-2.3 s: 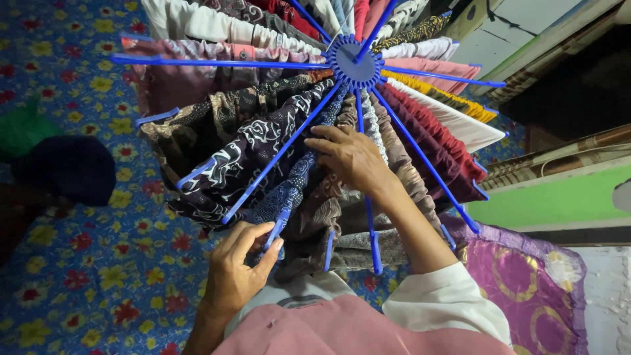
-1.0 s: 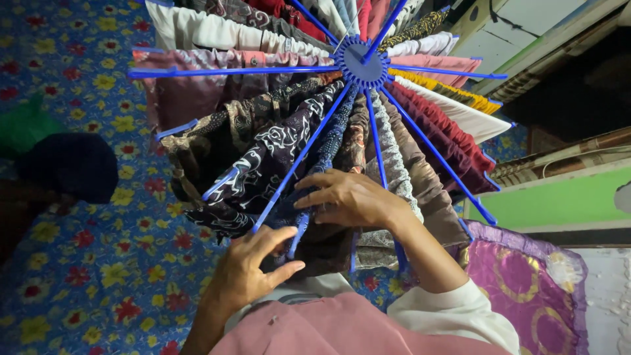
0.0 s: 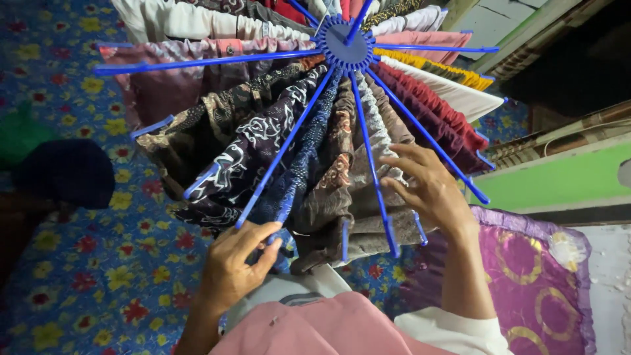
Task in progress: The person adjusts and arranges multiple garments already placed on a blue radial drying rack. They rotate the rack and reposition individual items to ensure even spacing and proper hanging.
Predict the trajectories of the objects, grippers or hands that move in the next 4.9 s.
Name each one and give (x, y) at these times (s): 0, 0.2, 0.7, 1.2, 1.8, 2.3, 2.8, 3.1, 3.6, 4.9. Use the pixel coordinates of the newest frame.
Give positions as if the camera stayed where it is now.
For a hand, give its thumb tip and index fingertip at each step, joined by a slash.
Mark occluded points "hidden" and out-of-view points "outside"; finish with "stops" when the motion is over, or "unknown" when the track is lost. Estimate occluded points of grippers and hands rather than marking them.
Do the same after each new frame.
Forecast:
blue radial drying rack: (346, 43) (348, 44) (352, 43) (370, 49) (354, 41) (352, 38) (355, 38) (354, 38) (355, 40) (391, 45)
taupe satin garment: (396, 133) (396, 133) (396, 133) (396, 133) (396, 133) (399, 162) (395, 162) (394, 162) (395, 166) (392, 170)
left hand: (276, 242)/(277, 223) (265, 238)/(265, 220) (312, 235)/(309, 224) (393, 244)/(393, 230) (402, 237)/(395, 216) (398, 220)/(395, 195) (414, 233)/(417, 203) (418, 232)/(421, 209) (430, 242)/(423, 228) (414, 260)/(410, 243)
right hand: (384, 186)/(382, 162) (405, 195)/(406, 171) (431, 204)/(430, 182) (445, 216)/(440, 197) (447, 182)/(442, 167) (401, 149)/(396, 128) (378, 128)/(373, 113) (377, 126)/(371, 112) (377, 127)/(374, 115) (381, 136)/(373, 136)

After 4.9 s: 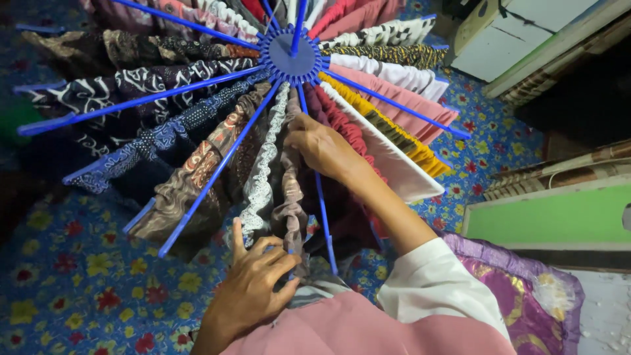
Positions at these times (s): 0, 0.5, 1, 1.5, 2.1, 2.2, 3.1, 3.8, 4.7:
blue radial drying rack: (293, 55) (299, 58) (301, 61) (294, 62) (292, 67) (290, 66) (272, 69) (268, 72) (273, 62)
taupe satin garment: (292, 182) (288, 189) (281, 198) (278, 199) (263, 196) stops
grey garment with white lace pattern: (262, 166) (262, 166) (262, 166) (262, 166) (221, 200) (211, 201) (176, 210) (157, 209) (206, 190)
left hand: (298, 280)/(298, 262) (289, 283)/(293, 264) (274, 283)/(278, 265) (267, 283)/(274, 267) (238, 255)/(227, 230) (244, 267)/(222, 241) (213, 274)/(202, 269) (207, 277)/(198, 268) (238, 259)/(244, 259)
right hand: (297, 148)/(289, 147) (287, 179)/(281, 176) (287, 190)/(279, 191) (278, 201)/(273, 196) (260, 222)/(255, 209) (252, 224)/(241, 213) (258, 186)/(246, 182) (229, 237)/(221, 234) (244, 220)/(238, 218)

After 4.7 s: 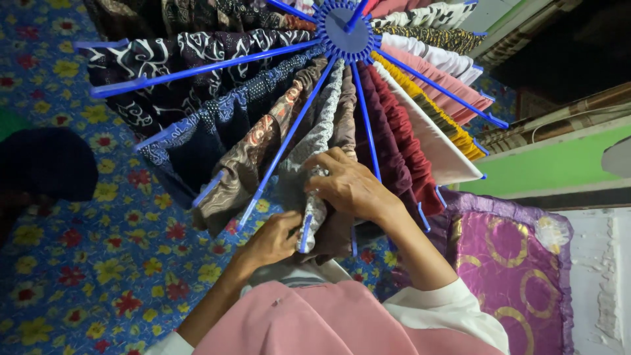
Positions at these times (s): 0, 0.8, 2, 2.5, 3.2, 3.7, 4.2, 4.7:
blue radial drying rack: (348, 30) (353, 27) (337, 24) (331, 19) (327, 15) (326, 19) (321, 16) (320, 14)
navy dotted garment: (217, 116) (217, 116) (217, 116) (217, 116) (217, 116) (257, 137) (259, 135) (262, 135)
grey garment with white lace pattern: (315, 158) (337, 154) (311, 72) stops
brown garment with orange batik: (256, 140) (256, 140) (292, 147) (290, 142) (276, 135) stops
left hand: (299, 233)/(304, 232) (312, 179)/(312, 153) (270, 231)/(269, 202) (274, 225)/(274, 202) (271, 231)/(260, 207) (234, 203)/(231, 186) (238, 208)/(235, 190) (243, 211)/(241, 198)
right hand: (316, 192)/(313, 189) (344, 193)/(340, 193) (306, 135)/(299, 129) (303, 170)/(290, 152) (285, 151)/(273, 135) (273, 154)/(259, 142) (286, 130)/(275, 123) (304, 106)/(294, 96)

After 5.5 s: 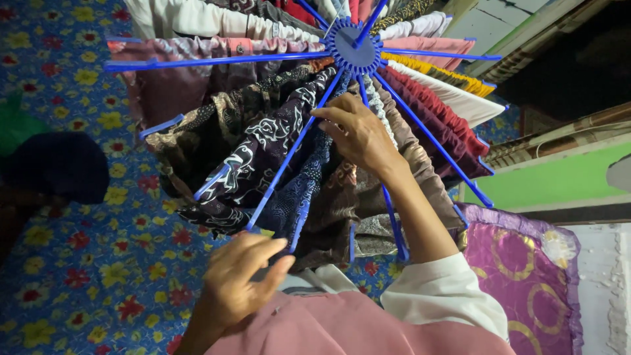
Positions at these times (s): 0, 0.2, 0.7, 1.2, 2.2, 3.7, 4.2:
blue radial drying rack: (355, 46) (355, 46) (348, 39) (343, 34) (335, 33) (337, 29) (344, 29)
black garment with white swirls: (264, 138) (265, 140) (271, 143) (267, 147) (321, 116) stops
dark brown and gold batik garment: (229, 108) (229, 108) (229, 108) (229, 108) (221, 138) (255, 137) (269, 142)
left hand: (291, 262)/(281, 243) (217, 212)/(200, 199) (233, 199)/(231, 186) (242, 200)/(239, 187) (196, 177)/(195, 164) (244, 194)/(241, 183) (260, 199)/(240, 165)
right hand: (324, 128)/(314, 115) (304, 127)/(292, 118) (309, 104)/(304, 100) (291, 125)/(292, 124) (243, 127)/(245, 123) (261, 158)/(268, 162) (294, 143)/(286, 133)

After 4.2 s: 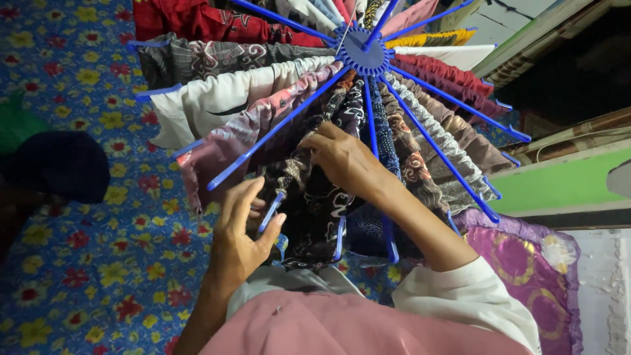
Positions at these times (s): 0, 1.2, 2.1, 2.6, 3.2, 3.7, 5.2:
blue radial drying rack: (363, 49) (350, 53) (360, 57) (376, 72) (394, 72) (416, 75) (404, 75)
taupe satin garment: (461, 131) (461, 131) (461, 131) (461, 131) (406, 201) (402, 199) (409, 196)
dark brown and gold batik garment: (299, 163) (360, 128) stops
left hand: (281, 213)/(262, 181) (257, 197)/(232, 166) (436, 289)/(435, 274) (434, 280)/(431, 250) (414, 274)/(415, 256) (405, 279)/(408, 259) (402, 282)/(408, 259)
right hand: (313, 157)/(305, 148) (484, 176)/(485, 165) (449, 220)/(441, 203) (456, 204)/(444, 193) (392, 174)/(385, 172) (393, 156)/(387, 155) (393, 196)/(386, 194)

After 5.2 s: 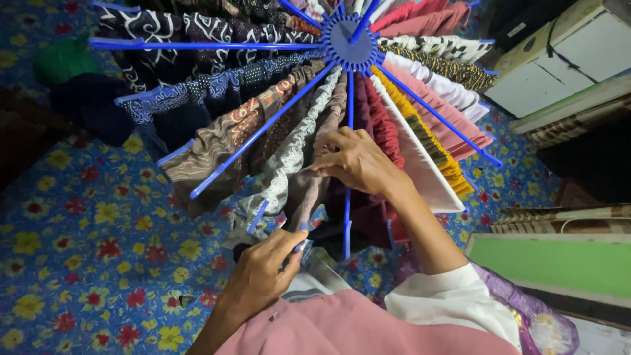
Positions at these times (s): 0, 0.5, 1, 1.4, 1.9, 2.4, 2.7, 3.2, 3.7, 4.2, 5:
blue radial drying rack: (351, 42) (353, 41) (359, 41) (362, 44) (362, 45) (359, 44) (360, 42) (363, 44) (365, 46) stops
taupe satin garment: (318, 163) (327, 164) (337, 157) (336, 160) (333, 154) (288, 163) stops
dark maroon garment: (361, 116) (361, 116) (361, 116) (361, 116) (361, 116) (361, 116) (395, 165) (388, 166) (361, 165) (348, 169) (346, 182)
left hand: (295, 255)/(305, 231) (327, 265)/(312, 202) (330, 244)/(338, 211) (328, 247)/(334, 212) (318, 243)/(323, 212) (355, 283)/(360, 256) (370, 276)/(375, 240) (357, 257)/(360, 244) (339, 261)/(343, 250) (329, 264)/(336, 251) (318, 266)/(325, 253)
right hand: (324, 173)/(317, 168) (333, 180)/(326, 159) (350, 142)/(341, 128) (361, 131)/(348, 115) (388, 126)/(378, 109) (388, 186)/(384, 159) (383, 179)/(370, 151) (374, 153)/(363, 131) (365, 133)/(354, 113) (370, 107)/(360, 92) (343, 166)/(338, 164)

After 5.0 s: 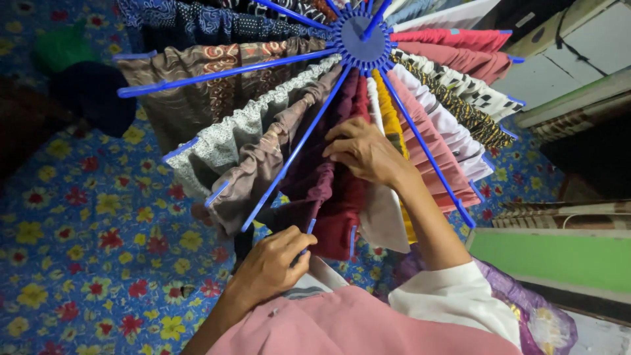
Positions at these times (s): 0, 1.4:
left hand: (305, 255)/(312, 241) (318, 260)/(311, 210)
right hand: (335, 158)/(329, 156) (328, 193)/(314, 172)

